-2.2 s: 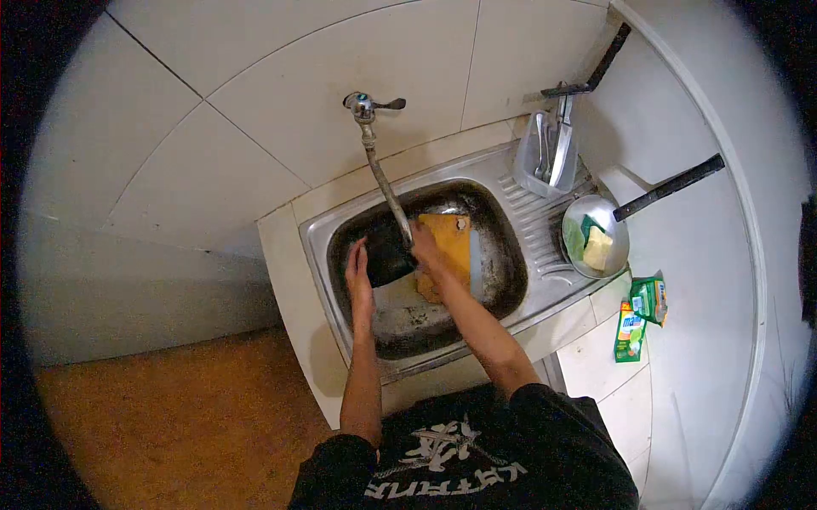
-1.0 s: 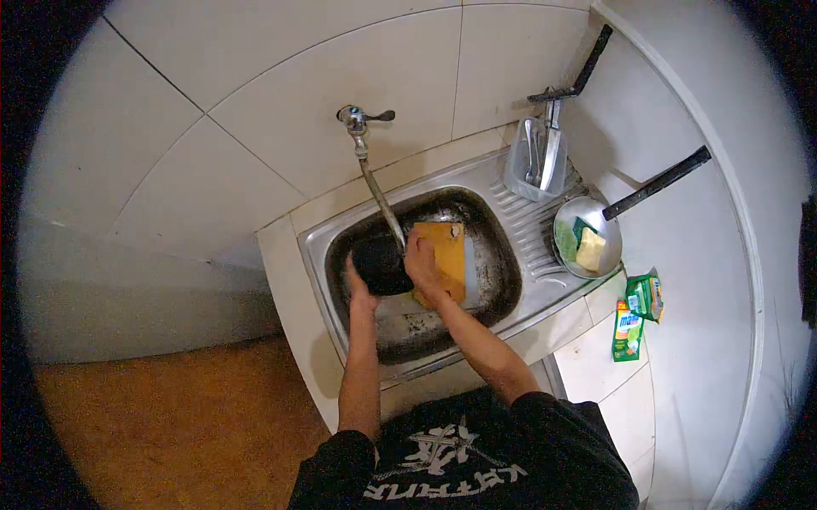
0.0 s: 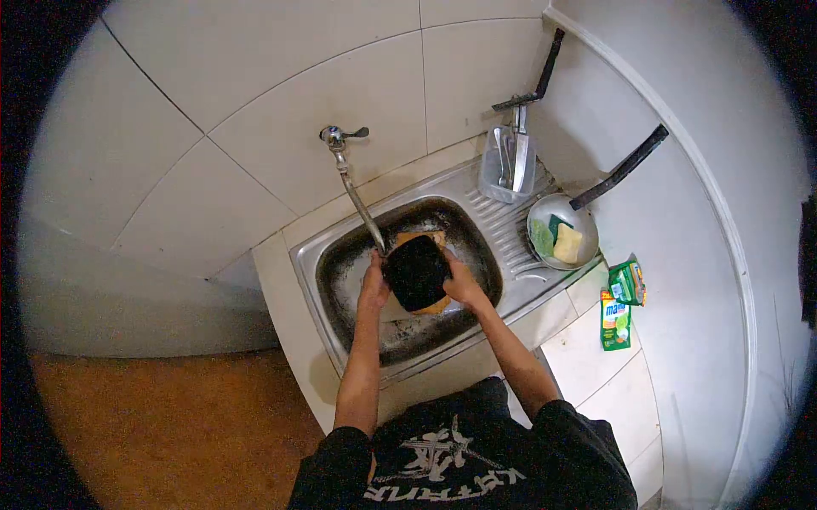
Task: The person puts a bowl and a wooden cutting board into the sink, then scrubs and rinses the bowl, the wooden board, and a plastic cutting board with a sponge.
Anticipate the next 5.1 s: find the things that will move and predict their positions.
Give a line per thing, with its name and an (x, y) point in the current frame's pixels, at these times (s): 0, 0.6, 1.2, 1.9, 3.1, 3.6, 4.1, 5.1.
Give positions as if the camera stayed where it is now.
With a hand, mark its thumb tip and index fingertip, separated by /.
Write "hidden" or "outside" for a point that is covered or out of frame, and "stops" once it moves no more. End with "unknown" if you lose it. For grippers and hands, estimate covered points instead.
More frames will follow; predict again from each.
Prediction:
black square bowl: (416, 272) (463, 265) (522, 203) (501, 153) stops
wooden cutting board: (431, 306) (431, 306) (431, 306) (409, 259) (381, 253) (384, 234) (390, 248) (368, 260)
left hand: (372, 251)/(393, 252) (395, 247)/(408, 261) (399, 242)/(396, 254) (411, 291)/(404, 292) (387, 263)/(384, 266) (402, 230)/(400, 234) (411, 290)/(408, 273) (382, 284)/(361, 272)
right hand: (448, 278)/(442, 246) (486, 287)/(487, 257) (540, 223)/(564, 198) (500, 161)/(528, 149) (420, 277)/(421, 282) (435, 257)/(411, 257) (410, 258)/(395, 262) (388, 273)/(370, 269)

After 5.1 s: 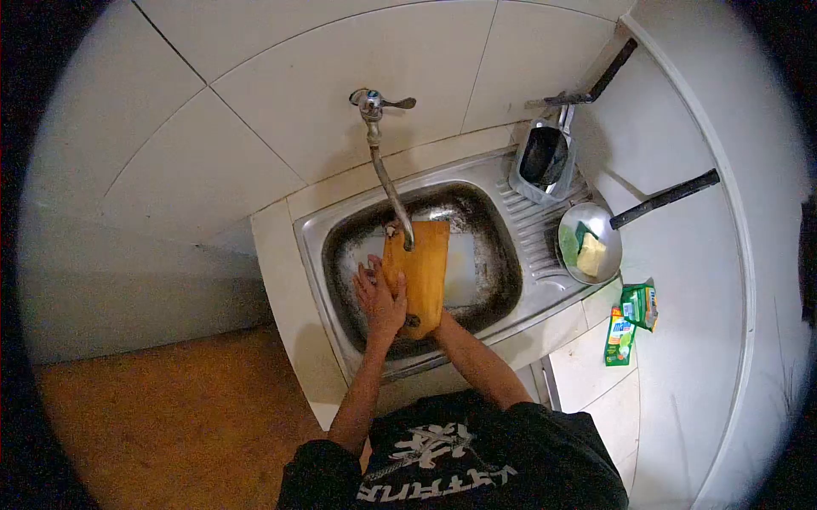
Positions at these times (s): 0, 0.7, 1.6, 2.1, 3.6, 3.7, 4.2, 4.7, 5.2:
wooden cutting board: (416, 274) (395, 258) (452, 244) (439, 242) (455, 277) (454, 279) (450, 280) stops
yellow sponge: (591, 255) (591, 255) (591, 255) (591, 255) (445, 275) (446, 276) (448, 262) (437, 282) (452, 270)
left hand: (400, 275)/(377, 258) (362, 245)/(384, 245) (423, 218)/(420, 235) (409, 258)/(419, 252) (415, 282)/(436, 279) (414, 285)/(433, 281) (411, 291)/(431, 285) (404, 300)/(424, 294) (399, 299)/(423, 292)
right hand: (409, 265)/(386, 256) (418, 237)/(419, 255) (484, 245)/(476, 251) (497, 245)/(498, 246) (436, 273)/(455, 248) (448, 267)/(466, 239) (449, 267)/(447, 246) (421, 275)/(425, 282) (449, 274)/(452, 252)

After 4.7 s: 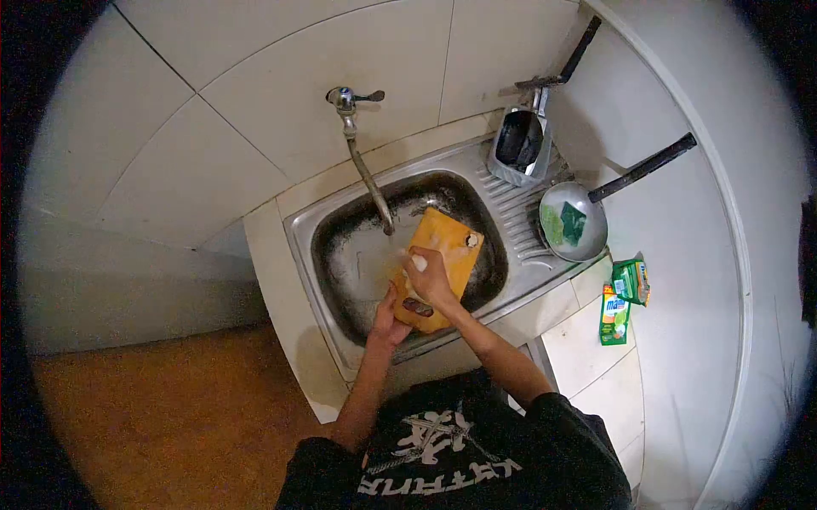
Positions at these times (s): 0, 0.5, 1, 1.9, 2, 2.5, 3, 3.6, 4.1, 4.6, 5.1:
yellow sponge: (419, 264) (432, 252) (434, 255) (399, 287) (399, 275) (396, 308) (414, 307) (442, 255) (409, 281) (410, 303) (434, 316)
right hand: (403, 258)/(408, 266) (430, 257)/(432, 235) (427, 258)/(437, 232) (408, 299)/(404, 264) (415, 287)/(402, 255) (414, 308)/(398, 287) (433, 306)/(415, 286) (454, 260)/(445, 237) (429, 294)/(416, 269) (431, 301)/(414, 274) (453, 316)/(431, 296)

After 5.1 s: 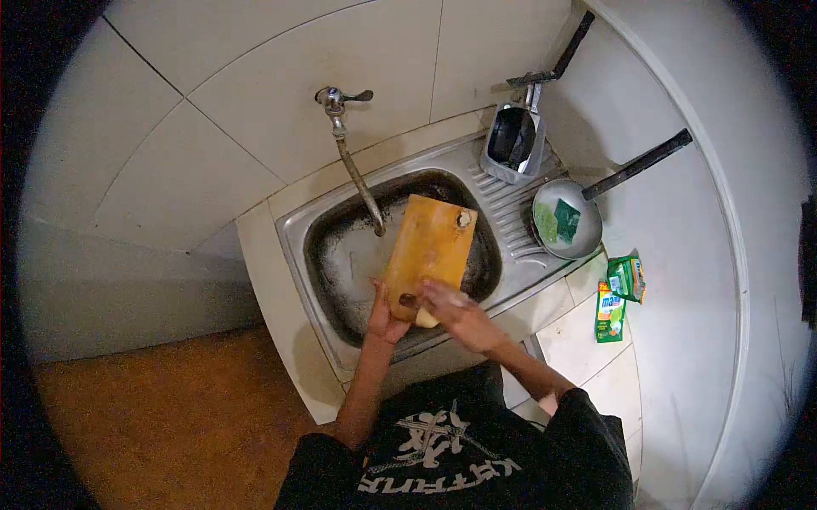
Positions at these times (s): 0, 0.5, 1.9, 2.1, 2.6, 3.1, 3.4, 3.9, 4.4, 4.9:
wooden cutting board: (430, 255) (422, 256) (428, 269) (431, 271) (428, 278) (425, 280) (426, 280) (433, 274) (434, 268) (430, 266)
yellow sponge: (426, 316) (398, 320) (415, 261) (431, 243) (440, 218) (408, 282) (440, 252) (433, 275) (404, 311) (390, 320)
left hand: (372, 282)/(402, 273) (370, 276)/(400, 269) (366, 284)/(403, 278) (371, 283)/(407, 279) (371, 292)/(405, 287) (370, 295)/(398, 292) (370, 292)/(400, 288) (378, 287)/(414, 286) (379, 285)/(412, 283) (396, 299)/(409, 285)
right hand: (445, 316)/(422, 297) (417, 322)/(401, 302) (430, 270)/(413, 246) (446, 252)/(437, 227) (455, 232)/(440, 207) (421, 288)/(405, 266) (453, 266)/(442, 238) (448, 281)/(433, 258) (421, 318)/(408, 295) (407, 329)/(393, 300)

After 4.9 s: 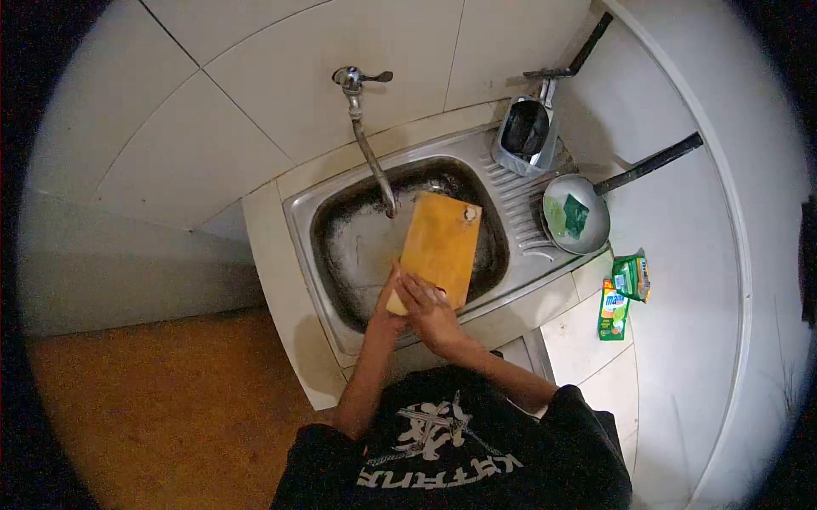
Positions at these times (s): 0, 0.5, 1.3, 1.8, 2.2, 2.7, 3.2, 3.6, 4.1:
wooden cutting board: (439, 251) (439, 249) (424, 247) (427, 258) (411, 259) (407, 260) (377, 256) (385, 252) (388, 250)
yellow sponge: (397, 303) (436, 316) (432, 312) (452, 243) (532, 194) (571, 228) stops
left hand: (404, 283)/(417, 269) (405, 262)/(419, 254) (393, 260)/(404, 253) (394, 262)/(407, 258) (378, 268)/(387, 264) (379, 267)/(383, 261) (357, 266)/(359, 260) (365, 266)/(368, 259) (359, 269)/(366, 262)
right hand: (413, 313)/(401, 283) (453, 314)/(430, 298) (451, 312)/(426, 293) (471, 252)/(452, 232) (528, 206)/(539, 193) (505, 222)/(514, 207) (367, 213)/(373, 210) (377, 203)/(365, 192) (403, 193)/(406, 191)

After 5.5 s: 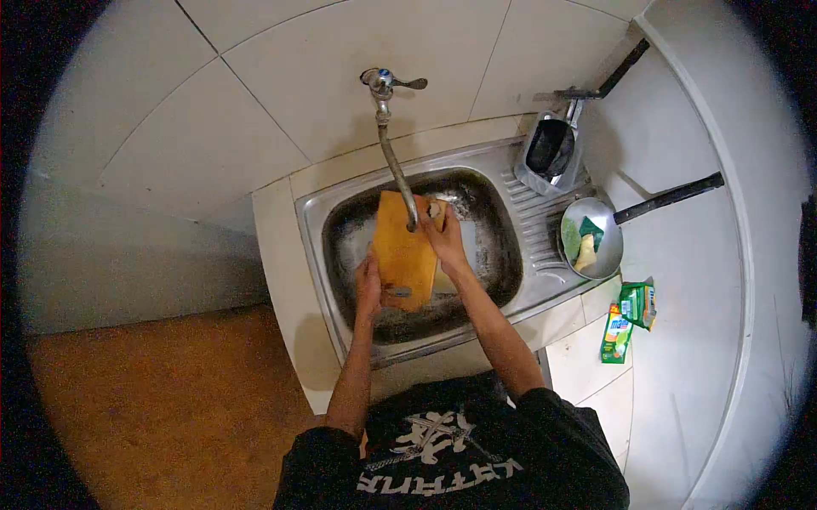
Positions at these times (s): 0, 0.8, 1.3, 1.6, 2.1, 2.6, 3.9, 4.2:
wooden cutting board: (406, 250) (449, 243) (407, 245) (381, 236) (416, 225) (452, 226) (386, 246) (395, 251)
left hand: (371, 254)/(382, 253) (421, 203)/(414, 206) (381, 244)/(388, 247) (351, 243)/(363, 245) (381, 226)/(388, 238) (418, 210)/(411, 223) (366, 259)/(362, 256) (385, 267)/(381, 253)
right hand: (426, 213)/(428, 208) (479, 217)/(478, 213) (424, 211)/(427, 213) (400, 216)/(415, 217) (441, 205)/(441, 211) (484, 212)/(478, 214) (403, 220)/(400, 216) (399, 224)/(399, 234)

